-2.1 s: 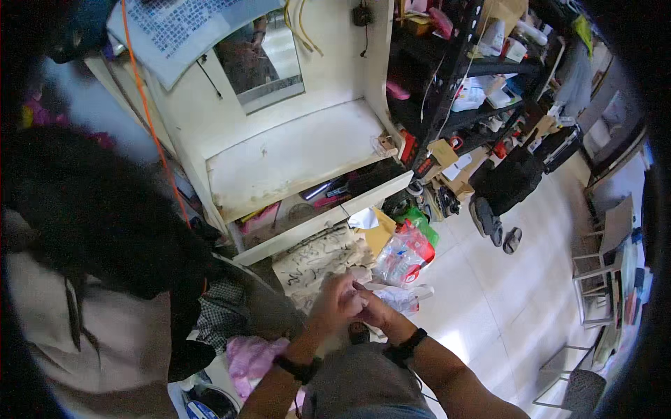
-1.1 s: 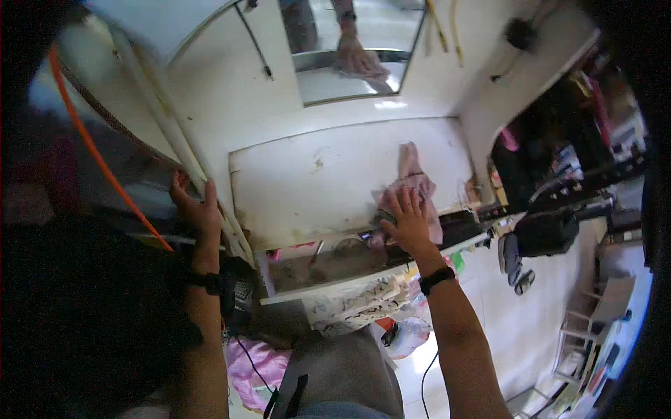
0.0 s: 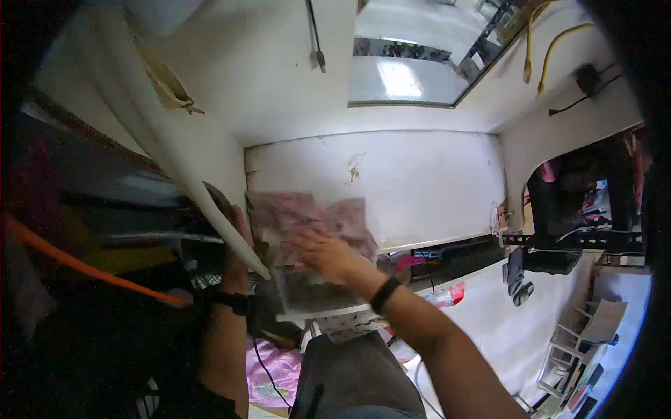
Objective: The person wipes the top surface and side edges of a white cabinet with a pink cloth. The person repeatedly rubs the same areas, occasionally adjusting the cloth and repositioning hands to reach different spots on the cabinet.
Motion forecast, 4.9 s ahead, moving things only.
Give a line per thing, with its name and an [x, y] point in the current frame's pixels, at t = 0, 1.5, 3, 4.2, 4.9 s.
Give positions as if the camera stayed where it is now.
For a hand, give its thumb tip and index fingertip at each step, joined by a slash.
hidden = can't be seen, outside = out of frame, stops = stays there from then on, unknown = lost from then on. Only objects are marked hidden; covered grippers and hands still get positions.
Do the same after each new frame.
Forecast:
pink cleaning cloth: [299, 220] [323, 170] [465, 17] [465, 29] [301, 105]
pink and green rag: [354, 225] [371, 230] [384, 215] stops
left hand: [246, 214]/[239, 202] [245, 204]/[244, 203] [248, 216]/[258, 213] [251, 209]/[251, 204] [258, 212]/[252, 210]
right hand: [301, 256]/[290, 237] [284, 199]/[285, 176] [472, 5]/outside [437, 23]/[457, 0] [294, 123]/[276, 107]

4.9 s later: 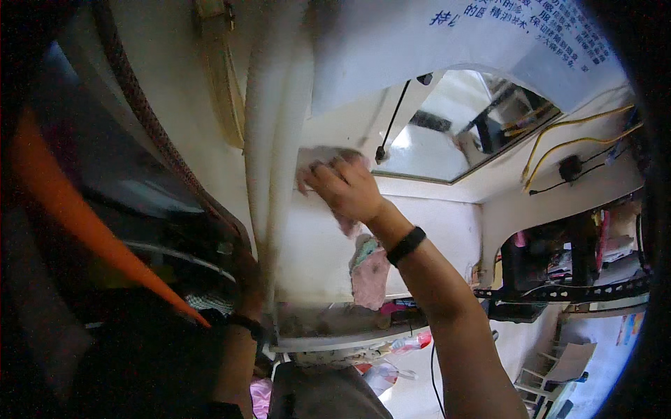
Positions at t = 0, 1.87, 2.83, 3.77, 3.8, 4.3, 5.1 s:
pink cleaning cloth: [331, 173] [272, 210] [402, 223] [452, 314] [442, 318] [378, 361] [323, 338]
left hand: [260, 253]/[252, 249] [254, 247]/[234, 237] [240, 238]/[232, 237] [207, 250]/[201, 239] [207, 258]/[203, 245] [257, 347]/[243, 335] [257, 350]/[248, 332]
right hand: [320, 186]/[310, 170] [270, 215]/[285, 192] [396, 244]/[403, 223] [470, 299]/[455, 293] [457, 305]/[446, 299] [388, 346]/[388, 343] [328, 348]/[324, 342]

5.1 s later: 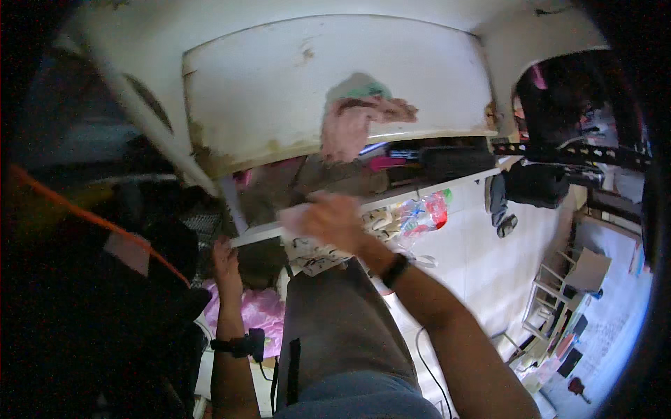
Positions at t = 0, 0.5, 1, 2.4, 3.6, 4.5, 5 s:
pink cleaning cloth: [301, 219] [307, 217] [390, 193] [235, 228] [234, 194] [239, 108] [217, 86]
left hand: [233, 255]/[220, 235] [240, 263]/[223, 232] [239, 264]/[219, 233] [238, 244]/[221, 227] [225, 201]/[223, 199] [187, 158]/[174, 154] [193, 150]/[184, 149]
right hand: [311, 232]/[303, 223] [301, 231]/[297, 222] [389, 205]/[391, 194] [243, 236]/[244, 204] [234, 198]/[242, 187] [226, 134]/[222, 116] [199, 109]/[194, 94]

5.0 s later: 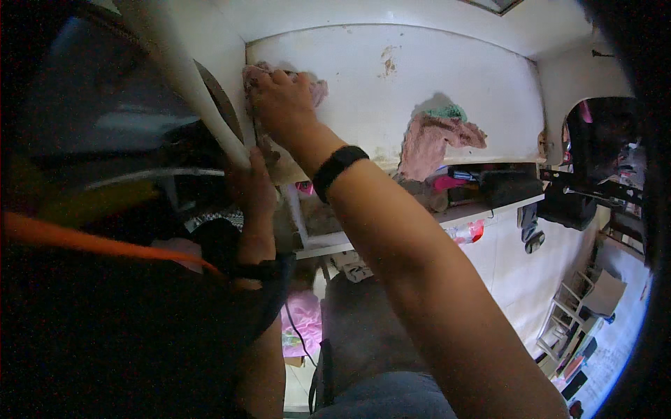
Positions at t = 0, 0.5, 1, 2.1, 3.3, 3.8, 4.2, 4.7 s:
pink cleaning cloth: [283, 84] [283, 84] [362, 141] [351, 154] [371, 82] [342, 75] [341, 79] [507, 78]
left hand: [255, 151]/[240, 148] [252, 154]/[242, 153] [253, 155]/[240, 153] [247, 151]/[234, 155] [248, 157]/[235, 158] [250, 159]/[238, 160] [251, 162]/[237, 164] [244, 163]/[233, 171]
right hand: [262, 107]/[257, 90] [261, 104]/[254, 89] [376, 172]/[357, 153] [372, 181]/[347, 168] [287, 81]/[284, 58] [267, 101]/[257, 83] [262, 104]/[250, 79] [480, 67]/[487, 49]

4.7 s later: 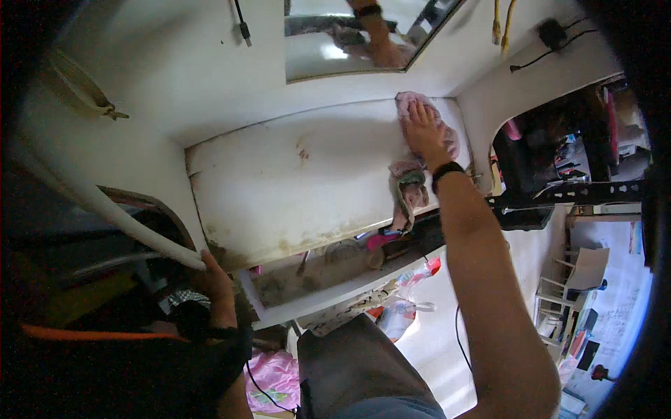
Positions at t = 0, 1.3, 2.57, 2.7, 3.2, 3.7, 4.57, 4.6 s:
pink cleaning cloth: [427, 124] [444, 165] [419, 183] [376, 194] [403, 189] [343, 209] [307, 215] [307, 214]
left hand: [201, 250]/[194, 256] [186, 252]/[185, 254] [184, 249]/[179, 251] [185, 248]/[179, 244] [192, 248]/[185, 249] [192, 242]/[189, 248] [193, 245]/[183, 238] [193, 244]/[184, 239]
right hand: [399, 120]/[405, 100] [431, 182]/[432, 157] [396, 219]/[378, 196] [339, 231]/[318, 215] [403, 216]/[382, 200] [321, 243]/[291, 232] [288, 268]/[246, 247] [286, 269]/[241, 249]

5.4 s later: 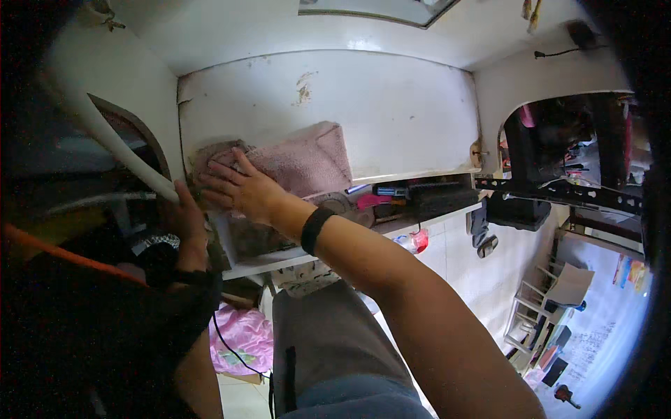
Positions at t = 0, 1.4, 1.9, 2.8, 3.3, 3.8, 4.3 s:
pink cleaning cloth: [281, 166] [255, 149] [335, 172] [311, 165] [376, 154] [273, 163] [276, 168]
right hand: [237, 213]/[200, 195] [288, 152]/[276, 125] [331, 197]/[315, 159] [308, 193]/[282, 176] [379, 179]/[366, 147] [280, 188]/[261, 161] [270, 201]/[251, 171]

